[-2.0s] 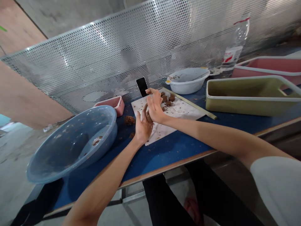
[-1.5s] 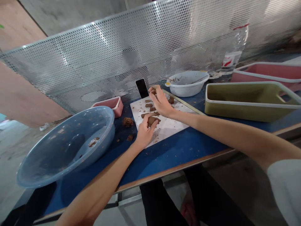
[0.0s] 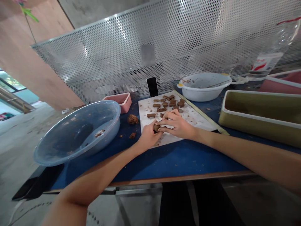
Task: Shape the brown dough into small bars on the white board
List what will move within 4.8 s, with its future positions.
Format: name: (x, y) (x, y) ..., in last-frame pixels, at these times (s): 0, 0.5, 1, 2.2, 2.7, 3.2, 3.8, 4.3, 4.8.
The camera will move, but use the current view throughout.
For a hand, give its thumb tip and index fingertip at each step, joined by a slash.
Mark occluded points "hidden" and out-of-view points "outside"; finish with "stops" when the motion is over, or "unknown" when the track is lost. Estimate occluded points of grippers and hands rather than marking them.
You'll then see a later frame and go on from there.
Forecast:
left hand: (162, 130)/(159, 130) (165, 131)/(155, 135) stops
right hand: (160, 129)/(156, 125) (164, 132)/(155, 128) (165, 133)/(152, 129) (166, 137)/(153, 128) (167, 136)/(154, 130) (166, 136)/(154, 128) stops

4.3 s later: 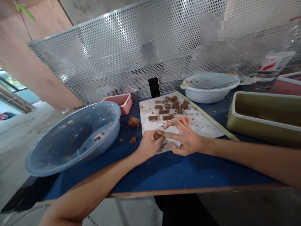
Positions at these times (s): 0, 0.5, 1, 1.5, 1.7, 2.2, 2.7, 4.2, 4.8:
left hand: (164, 136)/(157, 142) (164, 135)/(156, 142) (164, 136)/(156, 142) (164, 136)/(156, 141) (163, 136)/(156, 141) (164, 133)/(158, 139) (164, 138)/(161, 137) (164, 136)/(162, 140) (164, 135)/(163, 139)
right hand: (170, 141)/(157, 131) (171, 141)/(158, 133) (170, 140)/(159, 132) (170, 141)/(158, 133) (170, 141)/(158, 133) (169, 135)/(161, 129) (166, 135)/(159, 131) (169, 139)/(157, 132) (169, 138)/(157, 133)

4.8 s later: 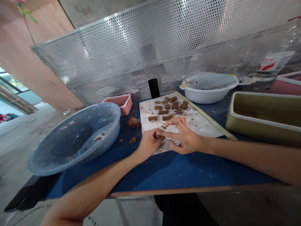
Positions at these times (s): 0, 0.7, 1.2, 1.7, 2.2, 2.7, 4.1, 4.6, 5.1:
brown dough piece: (158, 135) (160, 134) (161, 130) (162, 128) (160, 127) (159, 126) (162, 130) stops
left hand: (164, 136)/(163, 139) (165, 138)/(165, 127) (167, 133)/(161, 130) (165, 131)/(163, 122) (163, 129)/(162, 124) (163, 128)/(162, 124) (161, 127)/(164, 129) (165, 129)/(163, 128) (165, 128)/(163, 123)
right hand: (169, 138)/(157, 133) (163, 133)/(162, 130) (167, 126)/(162, 124) (168, 129)/(159, 125) (168, 130)/(160, 126) (169, 130)/(159, 125) (164, 131)/(159, 125) (165, 130)/(158, 123) (162, 133)/(161, 125)

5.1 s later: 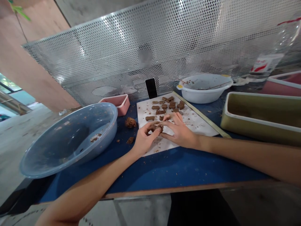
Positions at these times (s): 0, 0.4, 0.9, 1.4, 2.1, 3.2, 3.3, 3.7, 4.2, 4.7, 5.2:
right hand: (159, 133)/(158, 125) (160, 133)/(158, 126) (159, 134)/(159, 125) (159, 134)/(158, 126) (160, 134)/(158, 127) (160, 135)/(158, 128) (160, 135)/(158, 128) (160, 133)/(158, 127) (160, 133)/(158, 127) (164, 133)/(161, 121) (172, 126)/(169, 116)

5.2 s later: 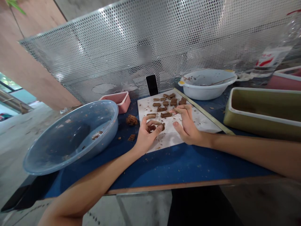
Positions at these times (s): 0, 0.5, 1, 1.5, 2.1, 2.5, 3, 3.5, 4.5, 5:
brown dough piece: (161, 127) (161, 127) (162, 129) (163, 127) (164, 130) (164, 131) (165, 131) (165, 132) (162, 148) (161, 133)
left hand: (164, 125)/(155, 118) (166, 126)/(155, 118) (164, 125)/(157, 119) (164, 125)/(158, 119) (164, 124)/(162, 122) (167, 128)/(164, 122) (166, 128)/(162, 120) (167, 131)/(163, 122) (169, 146)/(173, 140) (160, 132)/(163, 125)
right hand: (174, 123)/(170, 112) (172, 125)/(168, 117) (162, 132)/(161, 125) (161, 130)/(161, 125) (161, 133)/(166, 132) (161, 135)/(165, 134) (162, 136)/(165, 135) (168, 133)/(171, 134) (166, 121)/(174, 127) (165, 122)/(160, 122)

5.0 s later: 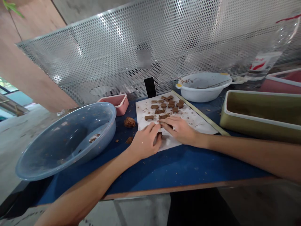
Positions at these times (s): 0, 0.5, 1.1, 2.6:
left hand: (158, 135)/(161, 127) (143, 118)/(145, 115) (144, 122)/(147, 120) (145, 122)/(148, 121)
right hand: (163, 125)/(158, 124) (161, 119)/(156, 118) stops

